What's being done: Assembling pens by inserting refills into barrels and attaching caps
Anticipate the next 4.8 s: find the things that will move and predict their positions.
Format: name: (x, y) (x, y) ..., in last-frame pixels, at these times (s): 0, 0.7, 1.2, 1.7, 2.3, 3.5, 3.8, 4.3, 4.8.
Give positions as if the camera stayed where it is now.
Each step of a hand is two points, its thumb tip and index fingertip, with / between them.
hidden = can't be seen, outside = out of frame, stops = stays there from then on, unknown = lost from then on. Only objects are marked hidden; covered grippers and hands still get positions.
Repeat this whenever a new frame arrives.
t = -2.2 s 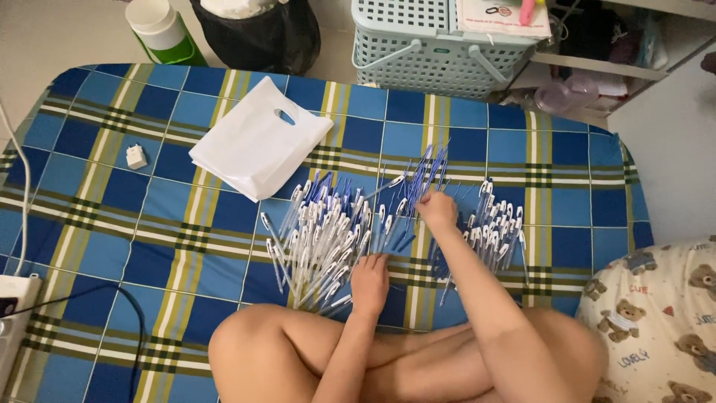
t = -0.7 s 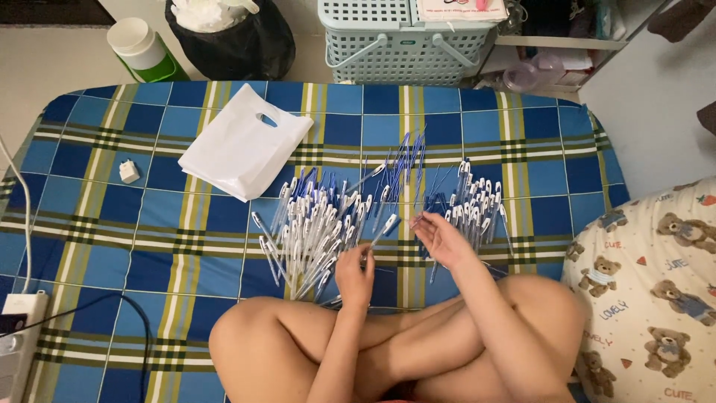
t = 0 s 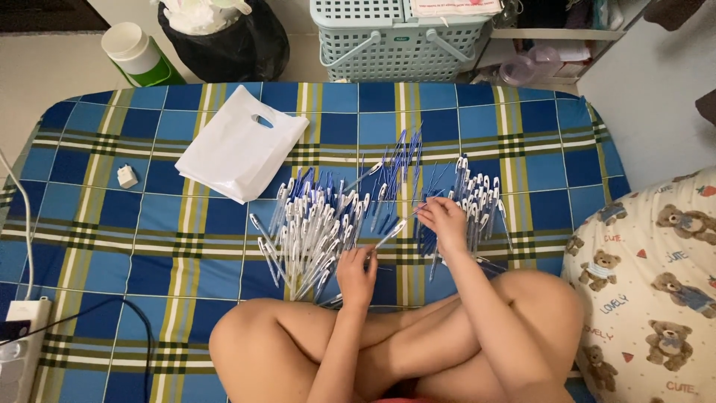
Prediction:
blue pen cap: hidden hidden (416, 211) (409, 213) (404, 215) (403, 218) stops
right hand: (428, 197)/(429, 199) (411, 206)/(413, 209) (411, 228)/(417, 237) (411, 204)/(413, 198) (409, 205)/(410, 202) (404, 211)/(404, 206) (404, 208)/(405, 208) (399, 216)/(397, 215) (396, 215)/(395, 216)

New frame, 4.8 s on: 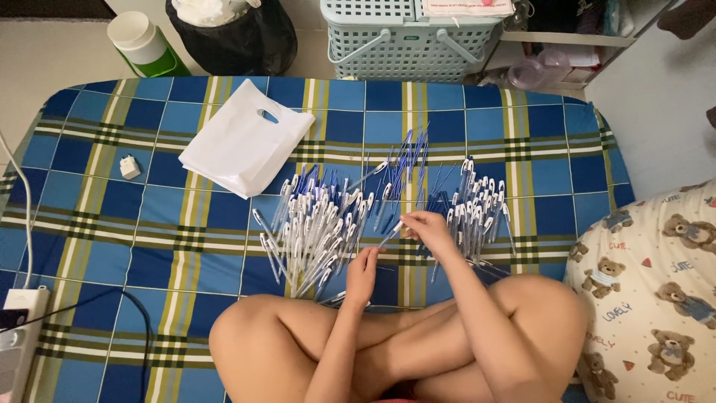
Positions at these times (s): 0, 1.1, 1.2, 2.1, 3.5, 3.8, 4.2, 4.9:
clear pen barrel with white clip: hidden (380, 205) (380, 205) (371, 212) (388, 239) (387, 238) (387, 236) (377, 233)
thin blue pen refill: hidden hidden hidden (393, 187) (423, 206) (413, 216) (406, 218) hidden
left hand: (374, 247)/(386, 247) (374, 244)/(377, 236) (374, 241)/(376, 234) (367, 237)/(363, 223) (374, 251)/(374, 247) (373, 250)/(374, 245) (371, 250)/(373, 244) (366, 250)/(367, 244)
right hand: (400, 216)/(400, 217) (398, 193)/(398, 194) (393, 189)/(395, 189) (390, 194)/(396, 200) (417, 209)/(418, 211) (419, 208)/(418, 210) (414, 207)/(413, 210) (403, 211)/(400, 210)

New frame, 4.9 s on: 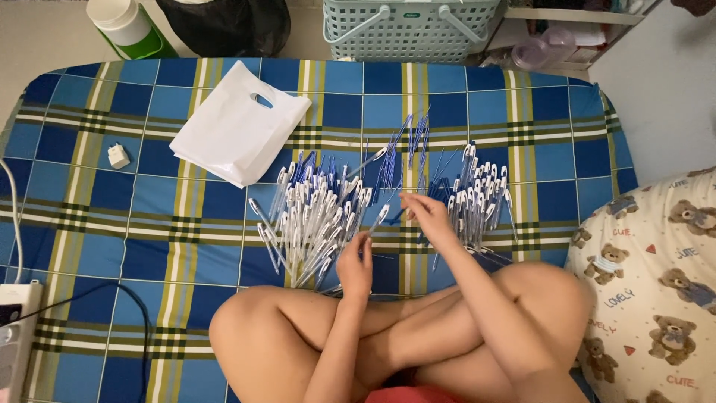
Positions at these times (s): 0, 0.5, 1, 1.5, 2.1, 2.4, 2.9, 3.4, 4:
blue pen cap: (397, 217) (397, 222) (395, 202) (404, 208) (403, 212) (402, 216) (404, 214) (408, 220) (405, 222)
right hand: (405, 200)/(401, 198) (393, 224)/(393, 222) (403, 203)/(402, 198) (414, 201)/(412, 200) (410, 203)/(407, 207) (404, 205)/(405, 213) (409, 204)/(410, 215) (404, 207)/(415, 228) (398, 213)/(402, 227)

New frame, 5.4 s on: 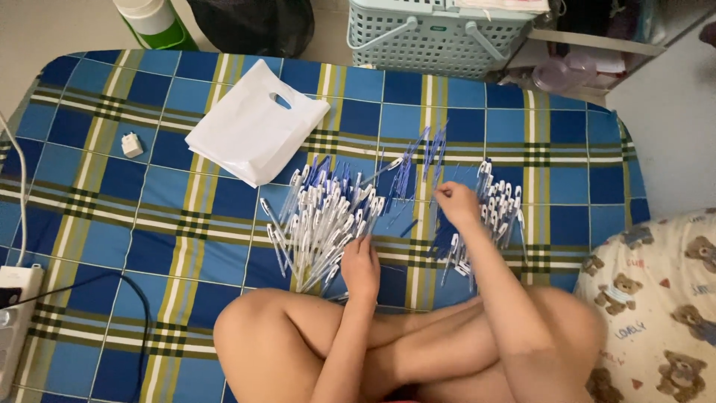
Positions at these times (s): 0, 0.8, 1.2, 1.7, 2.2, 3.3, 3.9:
clear pen barrel with white clip: hidden (361, 228) (361, 234) (388, 248) (387, 250) (378, 247) (386, 247)
thin blue pen refill: hidden (410, 191) (431, 215) (403, 229) (398, 237) hidden hidden
left hand: (370, 244)/(368, 235) (368, 240)/(365, 229) (373, 248)/(366, 242) (391, 248)/(388, 247) (388, 248)/(387, 243) (383, 246)/(382, 236) (385, 250)/(385, 232)
right hand: (435, 193)/(437, 191) (407, 196)/(411, 201) (425, 215)/(425, 221) (407, 223)/(407, 225) (400, 230)/(399, 231) (419, 244)/(417, 242) (410, 232)/(407, 228)

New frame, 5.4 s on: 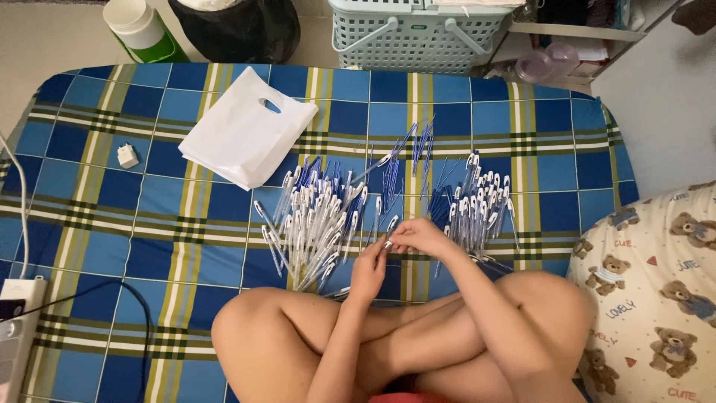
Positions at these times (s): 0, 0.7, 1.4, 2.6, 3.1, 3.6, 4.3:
clear pen barrel with white clip: (385, 247) (450, 233) hidden hidden hidden hidden hidden
clear pen barrel with white clip: (377, 215) (377, 215) (376, 218) (362, 279) (361, 279) (364, 280) (370, 233)
thin blue pen refill: hidden hidden (413, 213) (379, 234) (378, 233) (389, 229) (392, 229)
left hand: (383, 248)/(384, 234) (381, 242)/(378, 229) (377, 242)/(371, 224) (368, 237)/(371, 233) (366, 235)/(367, 231) (375, 243)/(376, 238) (377, 237)/(372, 236)
right hand: (388, 240)/(390, 240) (434, 200)/(436, 190) (411, 220)/(409, 216) (386, 248)/(385, 241) (393, 262)/(388, 254) (398, 215)/(396, 213) (395, 219)/(394, 221)

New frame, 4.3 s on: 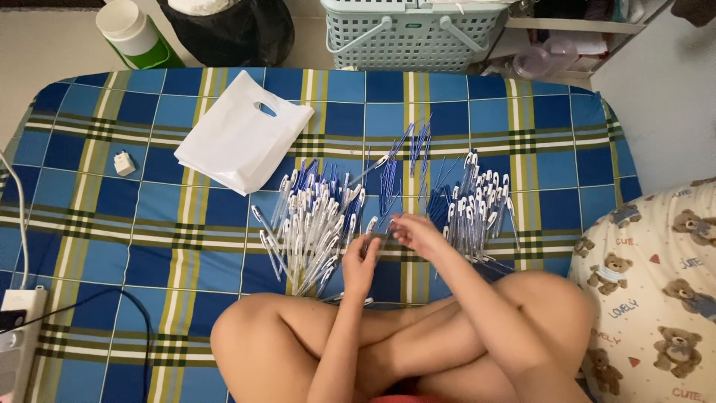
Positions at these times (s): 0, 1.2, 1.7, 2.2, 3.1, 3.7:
clear pen barrel with white clip: (368, 233) (377, 237) stops
blue pen cap: hidden hidden hidden (435, 205) (413, 198) (396, 213)
right hand: (392, 219)/(392, 221) (386, 220)/(383, 215) (430, 199)/(430, 198) (429, 210)/(439, 206) (413, 211)/(419, 203) (406, 213)/(404, 207)

